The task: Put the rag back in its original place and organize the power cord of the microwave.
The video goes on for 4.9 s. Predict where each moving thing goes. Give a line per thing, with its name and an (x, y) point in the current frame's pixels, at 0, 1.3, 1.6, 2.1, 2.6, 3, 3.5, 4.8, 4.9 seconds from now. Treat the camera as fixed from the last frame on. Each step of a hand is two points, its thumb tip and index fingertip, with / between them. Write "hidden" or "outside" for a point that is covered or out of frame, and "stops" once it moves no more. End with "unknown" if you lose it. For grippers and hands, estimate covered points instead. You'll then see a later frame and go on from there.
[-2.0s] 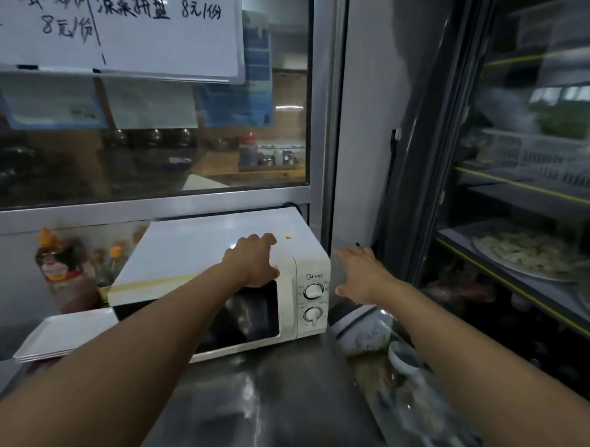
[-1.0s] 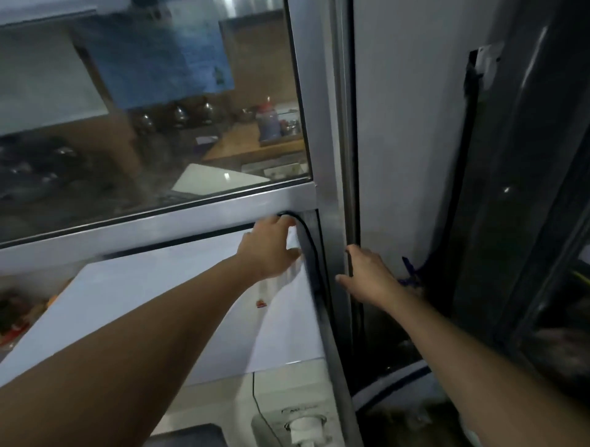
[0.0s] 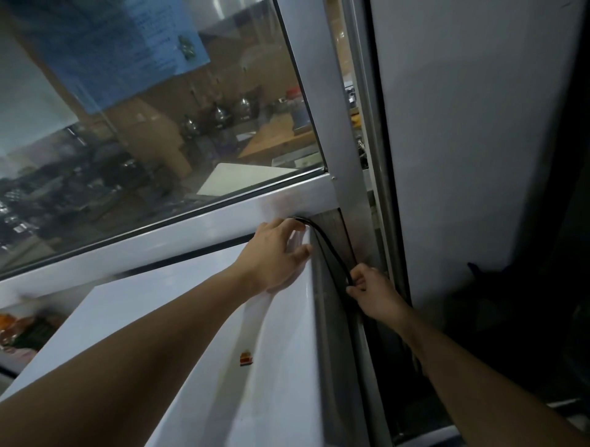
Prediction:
black microwave power cord: (327, 241) (389, 196) (404, 185) (422, 145) (509, 69) hidden hidden hidden hidden
left hand: (311, 240)/(307, 221) (334, 176)/(333, 180) (316, 161)/(320, 162) (366, 96)/(367, 100) outside outside unknown
right hand: (347, 289)/(350, 284) (407, 246)/(404, 239) (430, 233)/(425, 250) (420, 211)/(415, 220) (523, 150)/(508, 182) outside unknown

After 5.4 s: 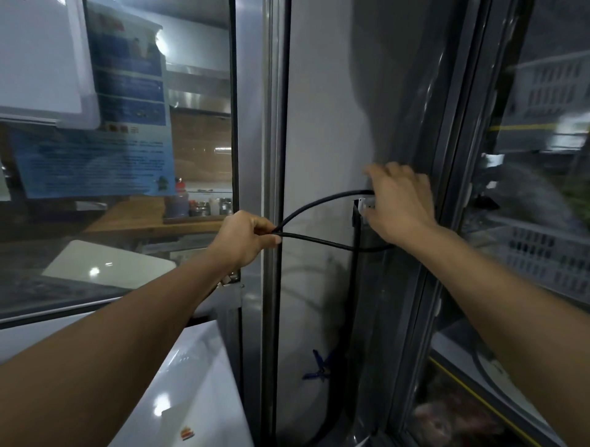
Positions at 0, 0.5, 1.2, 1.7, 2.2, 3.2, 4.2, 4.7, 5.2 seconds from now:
black microwave power cord: (339, 195) (315, 224) (271, 267) (252, 287) (250, 287) (225, 306) (225, 313) stops
left hand: (279, 236)/(280, 234) (259, 268)/(261, 270) (237, 282)/(239, 282) (237, 285)/(236, 287) (220, 288)/(222, 282) (192, 315)/(194, 303) (183, 318)/(186, 306) stops
right hand: (367, 205)/(369, 171) (337, 215)/(334, 222) (287, 261)/(284, 268) (250, 289)/(263, 279) (265, 290)/(263, 288) (240, 327)/(237, 334) (229, 351)/(225, 363) (231, 362)/(232, 353) (240, 358)/(235, 335)

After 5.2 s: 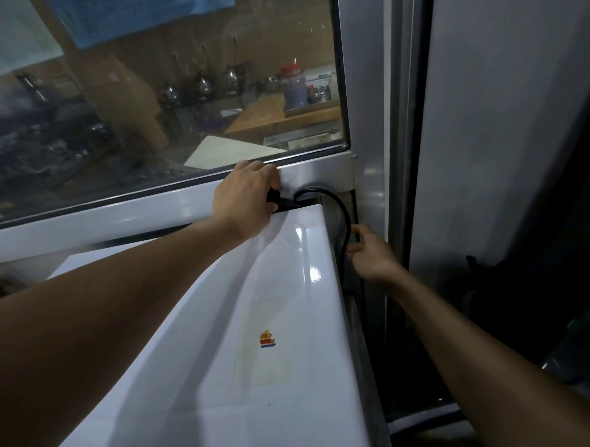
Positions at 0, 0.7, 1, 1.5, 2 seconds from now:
left hand: (274, 200)/(278, 182) (267, 204)/(268, 190) (265, 206)/(268, 195) (259, 214)/(268, 192) (255, 220)/(257, 184)
right hand: (355, 254)/(349, 226) (345, 237)/(354, 196) (340, 236)/(350, 194) (335, 234)/(346, 190) (338, 237)/(347, 189)

